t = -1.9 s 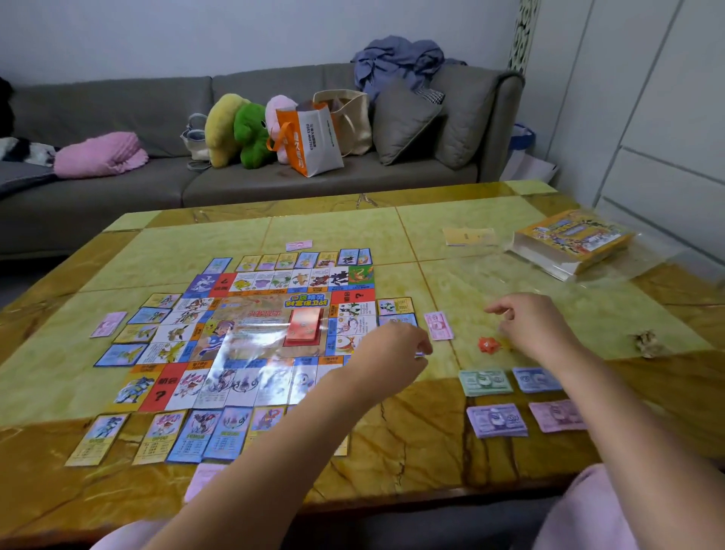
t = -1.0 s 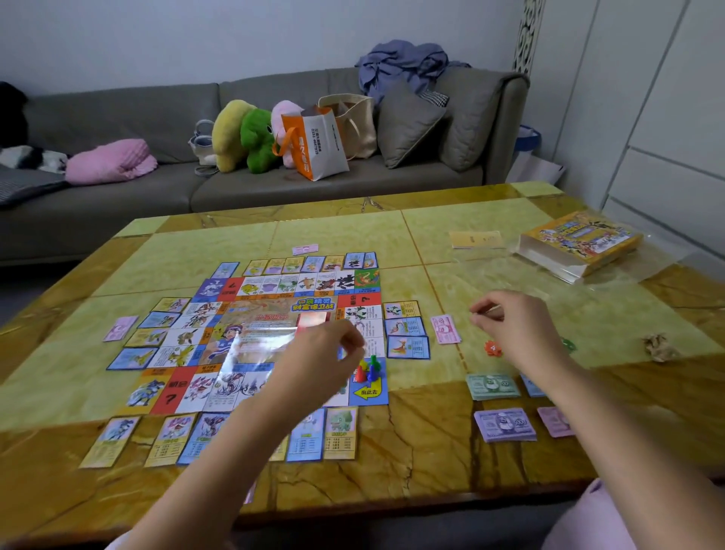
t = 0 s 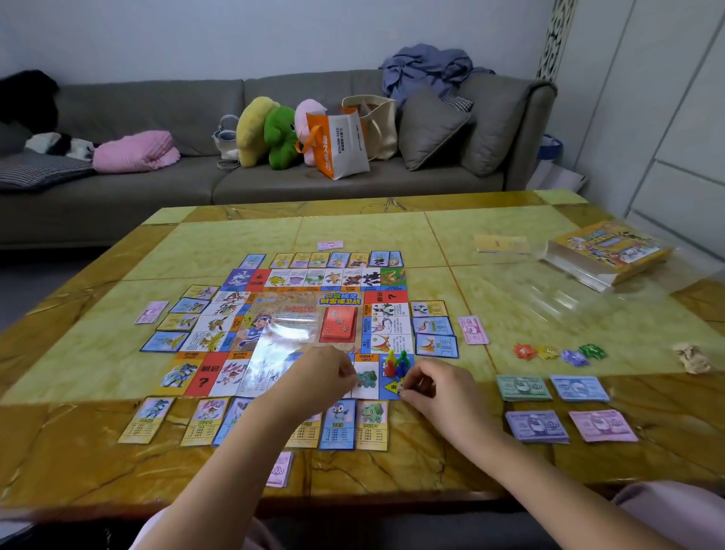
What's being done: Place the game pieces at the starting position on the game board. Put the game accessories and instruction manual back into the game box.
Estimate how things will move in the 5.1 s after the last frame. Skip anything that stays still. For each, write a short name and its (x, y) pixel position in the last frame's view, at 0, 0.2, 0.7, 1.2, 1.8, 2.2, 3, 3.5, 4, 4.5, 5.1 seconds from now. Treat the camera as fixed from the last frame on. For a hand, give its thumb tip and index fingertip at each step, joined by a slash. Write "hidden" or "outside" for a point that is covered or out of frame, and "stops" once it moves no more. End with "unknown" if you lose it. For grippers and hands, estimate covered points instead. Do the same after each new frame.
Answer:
orange cardboard game box: (608, 252) (608, 252) (608, 252) (608, 252) (608, 252) (608, 252) (609, 250) (601, 249) (605, 194) (516, 196) (476, 177)
clear plastic tray: (545, 295) (545, 295) (545, 295) (545, 295) (545, 295) (545, 295) (538, 295) (519, 297) stops
left hand: (355, 371)/(354, 379) (359, 373)/(355, 378) (359, 375)/(356, 379) (397, 340)/(382, 352) (501, 307)/(493, 285) (521, 253)/(514, 249) (511, 263)/(509, 270) (478, 266)/(464, 274) (550, 211)/(520, 189) (506, 196)/(488, 174) (451, 191)/(448, 194)
right hand: (397, 393)/(402, 390) (397, 391)/(401, 389) (393, 389)/(389, 381) (498, 347)/(500, 346) (604, 313)/(615, 285) (613, 310)/(598, 311) (596, 262)/(642, 254) (622, 274)/(627, 264) (659, 210)/(649, 209) (572, 200)/(558, 178) (523, 178)/(520, 161)

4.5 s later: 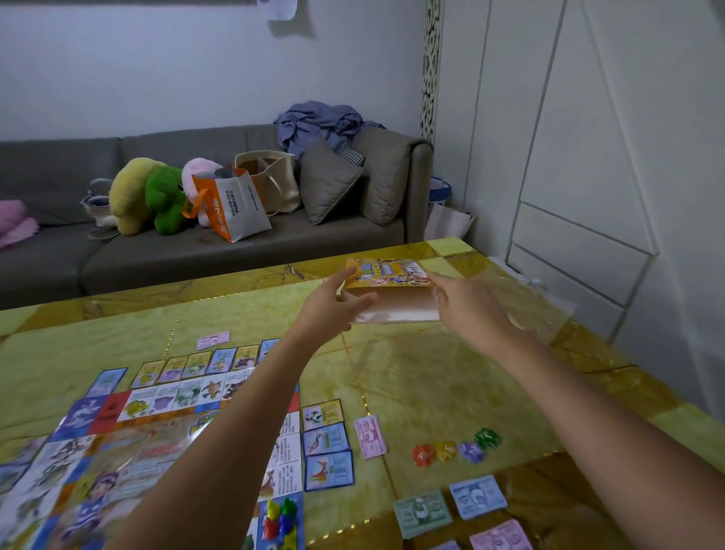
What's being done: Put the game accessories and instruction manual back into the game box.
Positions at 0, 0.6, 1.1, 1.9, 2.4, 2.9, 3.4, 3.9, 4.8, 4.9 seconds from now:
orange cardboard game box: (391, 284) (351, 263) (312, 265) (299, 273) (291, 268) (318, 281) (333, 292) (304, 282) (328, 331) (335, 330)
yellow instruction manual: (400, 310) (400, 310) (396, 311) (372, 276) (407, 340) (409, 364) (409, 364) (432, 332) (441, 417) (438, 433)
clear plastic tray: (419, 365) (419, 365) (419, 365) (419, 365) (419, 365) (419, 365) (409, 370) (430, 340) (424, 407) (424, 422)
left hand: (376, 293)/(359, 265) (326, 284)/(323, 287) (296, 281)/(289, 271) (284, 288)/(277, 283) (270, 288)/(262, 282) (312, 310)/(303, 290) (316, 323)/(312, 302) (295, 321)/(285, 295) (335, 379)/(319, 355) (337, 376)/(321, 352)
right hand: (441, 287)/(426, 263) (394, 265)/(390, 245) (397, 320)/(392, 290) (380, 265)/(375, 268) (404, 319)/(406, 322) (450, 327)/(443, 322) (430, 345)/(431, 346) (469, 308)/(459, 310) (485, 374)/(460, 358) (479, 384)/(455, 367)

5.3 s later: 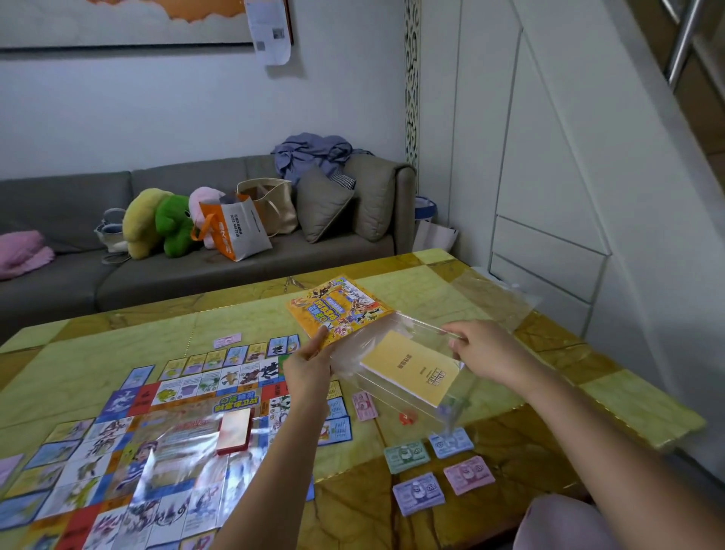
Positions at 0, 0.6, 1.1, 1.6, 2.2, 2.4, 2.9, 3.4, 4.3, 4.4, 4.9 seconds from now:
orange cardboard game box: (340, 312) (332, 304) (334, 297) (334, 291) (348, 297) (363, 284) (334, 298) (328, 281) (318, 285) (310, 284) (316, 276)
yellow instruction manual: (411, 367) (404, 361) (403, 348) (393, 344) (381, 346) (392, 351) (368, 357) (365, 353) (352, 346) stops
clear plastic tray: (406, 372) (402, 369) (402, 358) (397, 353) (397, 358) (402, 358) (383, 364) (377, 361) (365, 362) (358, 359) (357, 354)
left hand: (334, 351)/(327, 332) (330, 358)/(327, 323) (331, 343)/(328, 310) (334, 335)/(333, 319) (352, 340)/(336, 321) (361, 326)/(343, 315) (352, 324)/(319, 318) (345, 322)/(315, 315) (329, 317)/(302, 312) (321, 314)/(294, 309) (298, 303)/(278, 314)
right hand: (453, 337)/(436, 324) (455, 335)/(438, 318) (451, 327)/(437, 317) (444, 319)/(429, 304) (400, 319)/(426, 311) (394, 317)/(412, 320) (369, 336)/(393, 298) (375, 347)/(390, 327) (359, 356)/(358, 321) (362, 387)/(352, 334) (376, 402)/(354, 342)

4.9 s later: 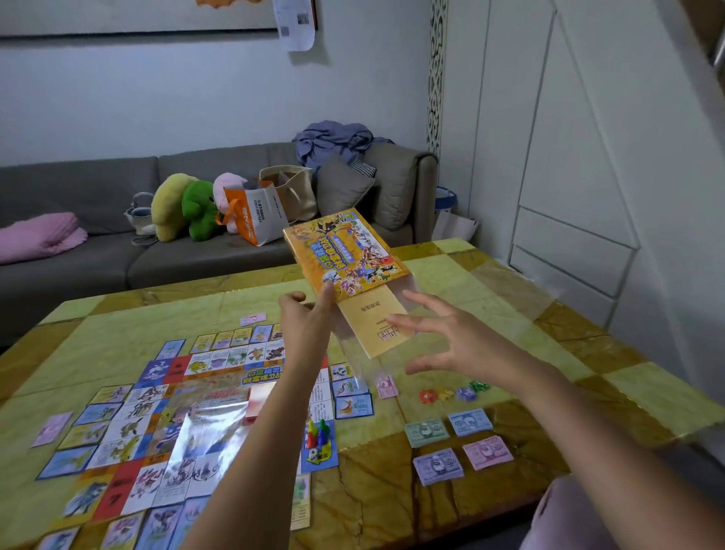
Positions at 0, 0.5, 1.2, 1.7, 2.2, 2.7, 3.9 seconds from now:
orange cardboard game box: (346, 255) (368, 267) (388, 277) (393, 280) (389, 283) (409, 283) (422, 271)
yellow instruction manual: (377, 320) (399, 315) (402, 312) (411, 312) (406, 315) (409, 303) hidden
clear plastic tray: (384, 330) (397, 325) (407, 327) (420, 323) (415, 326) (431, 303) (427, 266)
left hand: (328, 279)/(308, 291) (364, 296)/(362, 302) (381, 301)/(385, 309) (381, 308)/(356, 289) (378, 306)/(373, 288) (415, 317)/(377, 286) (404, 293)/(402, 289)
right hand: (403, 374)/(383, 317) (415, 341)/(398, 299) (421, 317)/(416, 303) (424, 315)/(440, 250) (416, 327)/(424, 271) (419, 310)/(448, 249) (414, 293)/(448, 233)

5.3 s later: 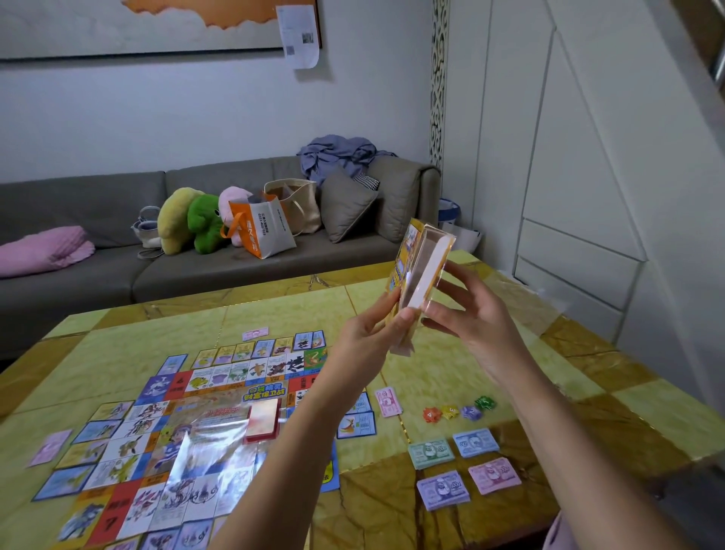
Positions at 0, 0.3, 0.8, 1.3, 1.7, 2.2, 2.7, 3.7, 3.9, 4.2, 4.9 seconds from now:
orange cardboard game box: (417, 273) (421, 274) (414, 276) (409, 269) (406, 271) (433, 282) (451, 257) (576, 285) (575, 290) (556, 316) (497, 322)
clear plastic tray: (425, 272) (428, 273) (433, 283) (435, 287) hidden hidden hidden hidden hidden hidden hidden
left hand: (424, 305)/(415, 285) (413, 306)/(414, 274) (410, 313)/(410, 278) (424, 301)/(405, 284) (415, 302)/(376, 273) (390, 321)/(403, 285) (444, 300)/(423, 286) (626, 318)/(548, 278) (619, 314)/(546, 289) (543, 310)/(516, 312) (468, 316)/(470, 317)
right hand: (423, 307)/(432, 262) (419, 304)/(431, 263) (436, 299)/(429, 273) (433, 302)/(425, 295) (436, 308)/(429, 291) (461, 306)/(466, 280) (474, 310)/(486, 275) (598, 352)/(609, 311) (597, 349)/(603, 313) (581, 332)/(618, 293) (528, 319)/(527, 297)

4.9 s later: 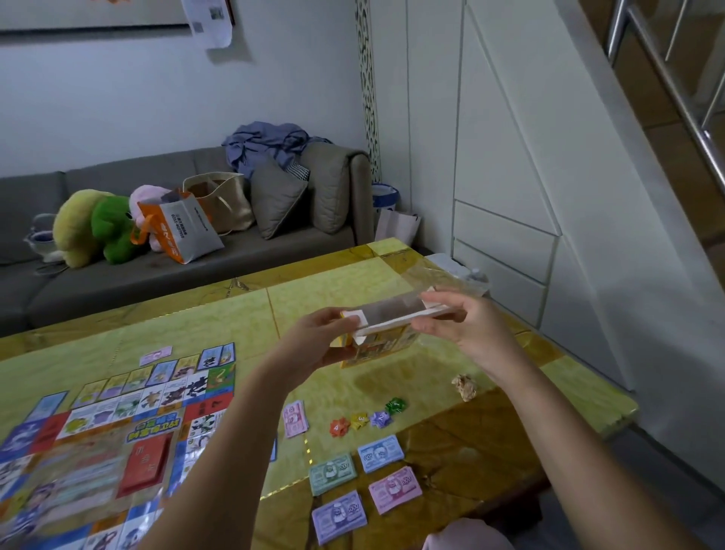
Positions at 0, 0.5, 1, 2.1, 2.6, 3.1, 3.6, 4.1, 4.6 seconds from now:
orange cardboard game box: (385, 325) (397, 336) (393, 306) (397, 270) (400, 277) (392, 287) (387, 302) (355, 302) (331, 310)
left hand: (355, 321)/(361, 321) (361, 352)/(371, 334) (403, 330)/(391, 316) (377, 299)/(376, 275) (383, 312)/(373, 288) (376, 329)/(363, 308) (348, 329)/(358, 308) (319, 320)/(326, 321) (309, 311)/(312, 324)
right hand: (410, 321)/(416, 294) (417, 318)/(429, 314) (434, 309)/(449, 291) (444, 287)/(449, 275) (451, 296)/(441, 274) (436, 327)/(423, 304) (428, 320)/(422, 308) (386, 320)/(381, 312) (372, 294)/(370, 291)

